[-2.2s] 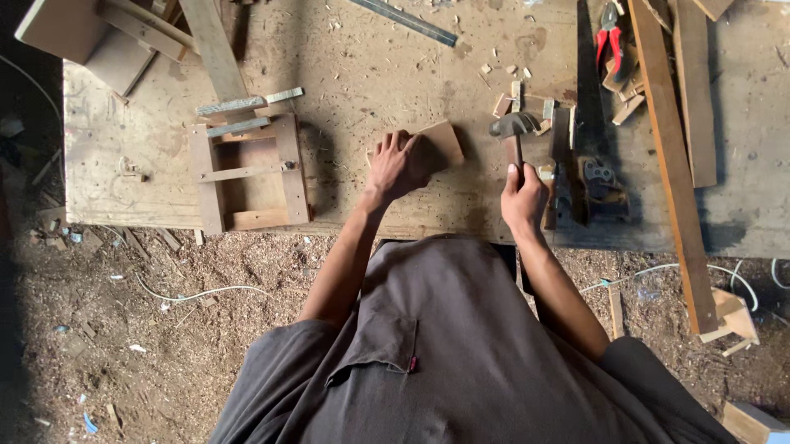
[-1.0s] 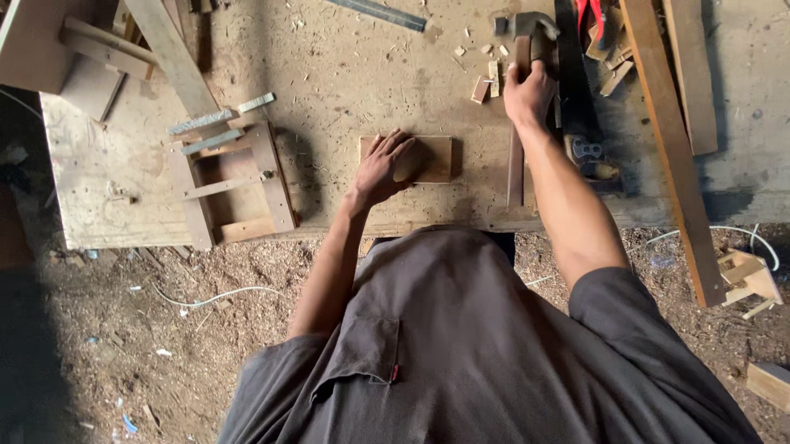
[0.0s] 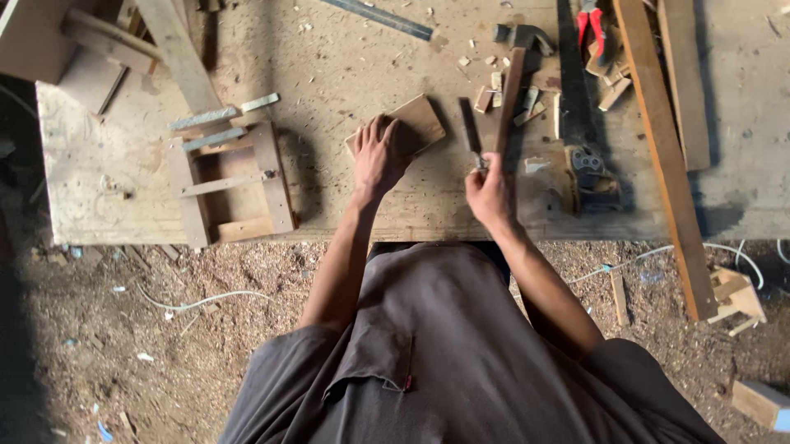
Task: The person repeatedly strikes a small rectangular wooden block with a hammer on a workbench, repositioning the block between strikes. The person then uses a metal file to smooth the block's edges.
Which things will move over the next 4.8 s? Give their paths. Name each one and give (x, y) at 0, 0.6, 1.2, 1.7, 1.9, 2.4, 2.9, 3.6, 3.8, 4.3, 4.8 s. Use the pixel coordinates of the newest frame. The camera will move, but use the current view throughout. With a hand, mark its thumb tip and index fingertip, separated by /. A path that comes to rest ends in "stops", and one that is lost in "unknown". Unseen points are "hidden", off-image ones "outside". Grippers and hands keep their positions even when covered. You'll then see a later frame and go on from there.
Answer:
flat metal file: (475, 146) (435, 154) (441, 162) (434, 148) (443, 164) (437, 151) (425, 135) (445, 166) stops
left hand: (413, 159)/(394, 116) (414, 156)/(380, 106) stops
right hand: (473, 171)/(483, 160) (445, 180)/(442, 160) (450, 187)/(446, 167) (441, 175)/(440, 153) (454, 193)/(452, 172) (444, 179)/(443, 156) (435, 165)/(434, 144) (455, 196)/(454, 175) stops

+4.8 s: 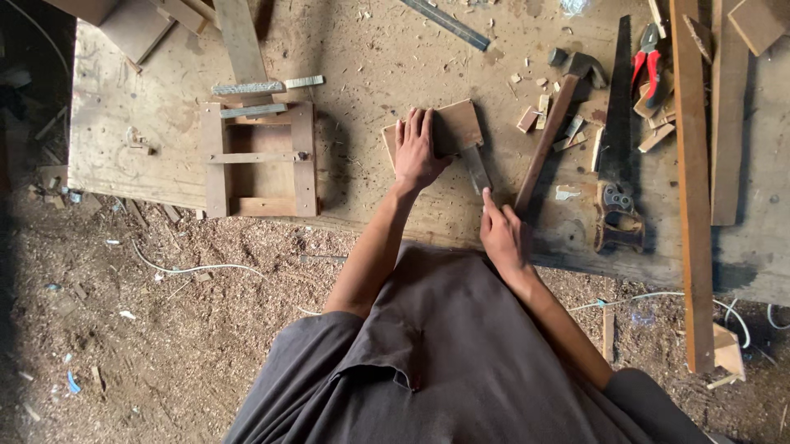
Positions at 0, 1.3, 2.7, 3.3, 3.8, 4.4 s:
flat metal file: (481, 183) (477, 175) (475, 166) (476, 169) (476, 174) (470, 173)
right hand: (485, 211)/(486, 189) (482, 199)/(482, 178) (478, 194)/(481, 175) (478, 194)/(480, 175) (481, 203)/(481, 182) (474, 199)/(473, 180)

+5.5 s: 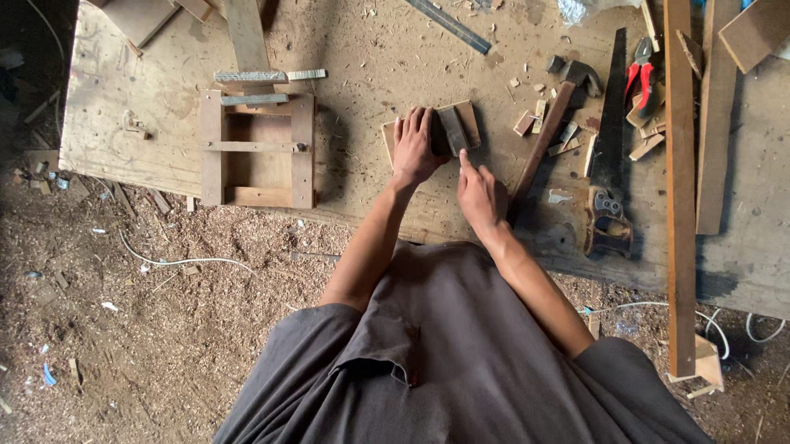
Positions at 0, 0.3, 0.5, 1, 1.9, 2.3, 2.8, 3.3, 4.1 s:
flat metal file: (459, 144) (471, 182) (461, 147) (459, 148) (464, 187) (451, 147) (450, 167) (451, 189) (432, 164)
left hand: (448, 159)/(427, 107) (449, 163)/(428, 106) (449, 159)/(428, 106) (414, 178)/(374, 111) (413, 176)/(383, 115) stops
right hand: (462, 174)/(463, 153) (474, 207)/(475, 187) (465, 171)/(465, 151) (462, 175)/(462, 154) (468, 213)/(467, 191) (457, 176)/(456, 154) (455, 192)/(454, 172) (457, 216)/(456, 196) (440, 190)/(437, 172)

